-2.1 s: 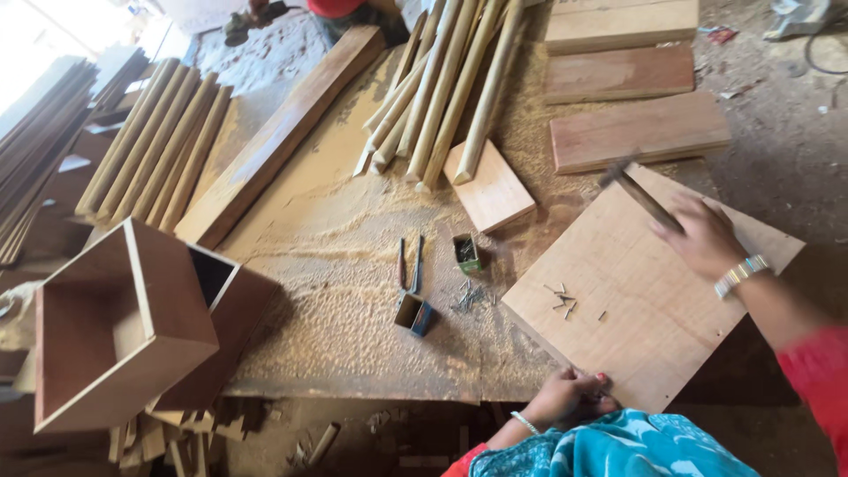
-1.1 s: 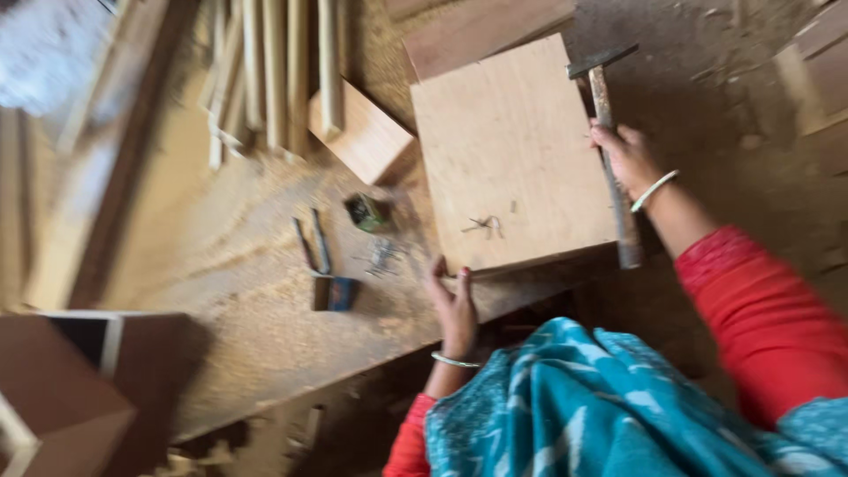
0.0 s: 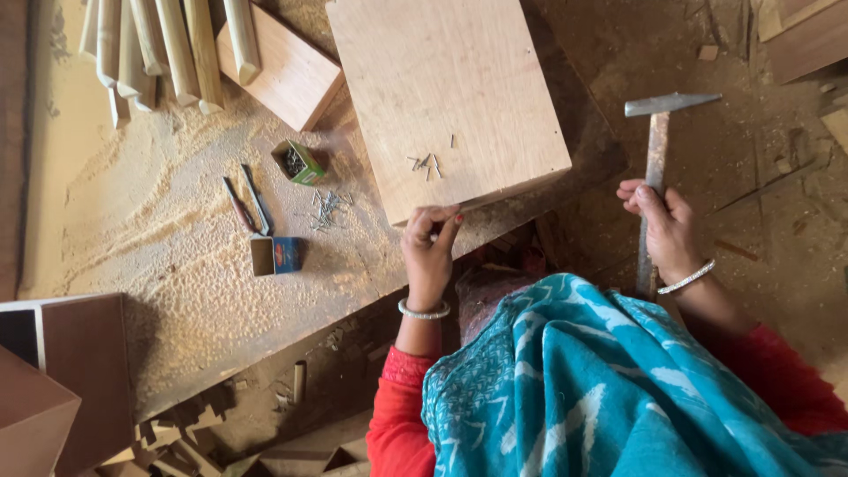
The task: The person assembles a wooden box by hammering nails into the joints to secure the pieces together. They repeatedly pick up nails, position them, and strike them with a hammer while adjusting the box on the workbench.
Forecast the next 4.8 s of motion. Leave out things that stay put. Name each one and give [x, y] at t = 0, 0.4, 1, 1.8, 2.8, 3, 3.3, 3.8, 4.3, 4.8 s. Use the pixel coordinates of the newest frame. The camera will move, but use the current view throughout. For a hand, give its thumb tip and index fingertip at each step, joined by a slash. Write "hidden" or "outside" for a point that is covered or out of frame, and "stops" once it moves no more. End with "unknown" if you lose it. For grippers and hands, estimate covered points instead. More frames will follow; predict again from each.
hammer with wooden handle: [655, 172] [638, 175] [628, 178] [551, 210] [581, 223] [572, 215] [570, 218] [568, 209] [564, 196] [571, 223]
small metal nail: [457, 215] [474, 194] [479, 190] hidden hidden hidden hidden hidden hidden hidden
left hand: [457, 217]/[455, 210] [469, 198]/[466, 191] [474, 196]/[471, 186] [475, 198]/[468, 184] [468, 198]/[463, 170] stops
right hand: [644, 188]/[630, 188] [627, 193]/[616, 188] [616, 196]/[608, 190] [551, 222]/[561, 210] [568, 231]/[575, 215] [557, 228]/[563, 212] [557, 231]/[560, 212] [552, 223]/[560, 203] [554, 204]/[571, 195] [558, 219]/[573, 205]

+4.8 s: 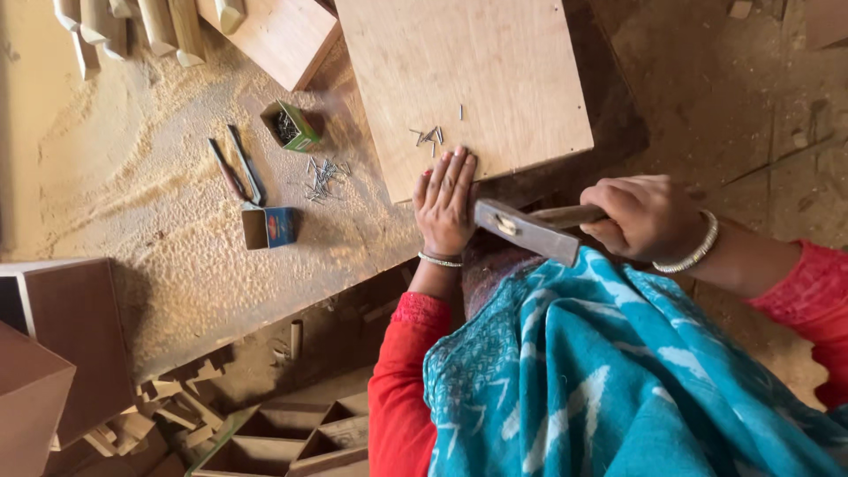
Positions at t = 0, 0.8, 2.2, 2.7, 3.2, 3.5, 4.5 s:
hammer with wooden handle: [583, 216] [570, 197] [567, 190] [573, 202] [572, 212] [573, 214] [471, 232]
left hand: [471, 186]/[468, 160] [469, 184]/[470, 157] [393, 140]/[387, 138] [383, 192]/[383, 189] [397, 203]/[396, 196] [398, 200]/[399, 195] [402, 200]/[398, 187]
right hand: [570, 212]/[587, 197] [560, 207]/[578, 199] [570, 199]/[588, 199] [574, 212]/[587, 213] [566, 220]/[576, 229] [566, 222]/[576, 230] [464, 244]/[487, 232]

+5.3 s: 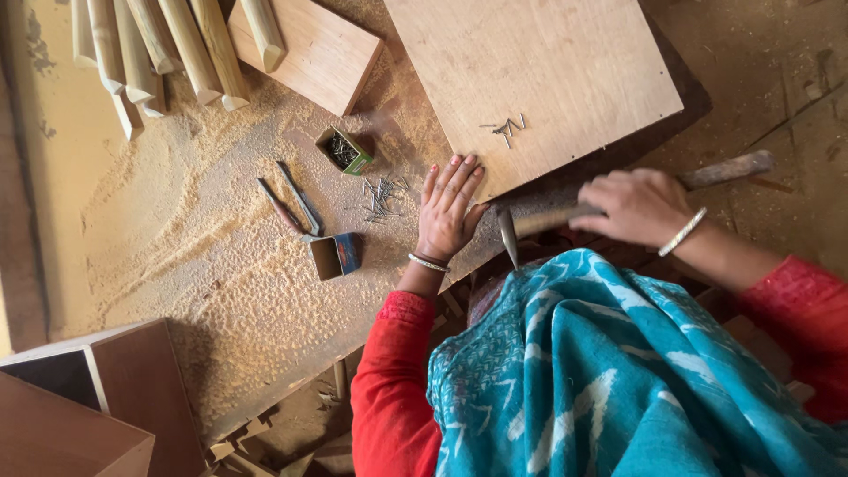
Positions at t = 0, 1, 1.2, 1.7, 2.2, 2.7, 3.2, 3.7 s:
hammer with wooden handle: [603, 207] [588, 211] [658, 249] [586, 213] [621, 197] [688, 224] [691, 248] [677, 243]
wooden box with plywood panel: [530, 64] [530, 64] [530, 64] [530, 64] [533, 67] [567, 35] [584, 2] [584, 2]
small metal nail: hidden hidden hidden hidden hidden hidden [593, 87] [562, 137]
left hand: [488, 204]/[478, 166] [485, 200]/[478, 167] [487, 200]/[478, 167] [492, 200]/[482, 165] [513, 220]/[518, 166] [566, 131]/[556, 111] [570, 117]/[588, 91] [565, 139]/[566, 130]
right hand: [575, 229]/[589, 208] [566, 226]/[586, 214] [579, 235]/[592, 220] [570, 223]/[596, 213] [617, 203]/[625, 214] [684, 233]/[668, 242] [687, 257]/[661, 269] [669, 252]/[647, 262]

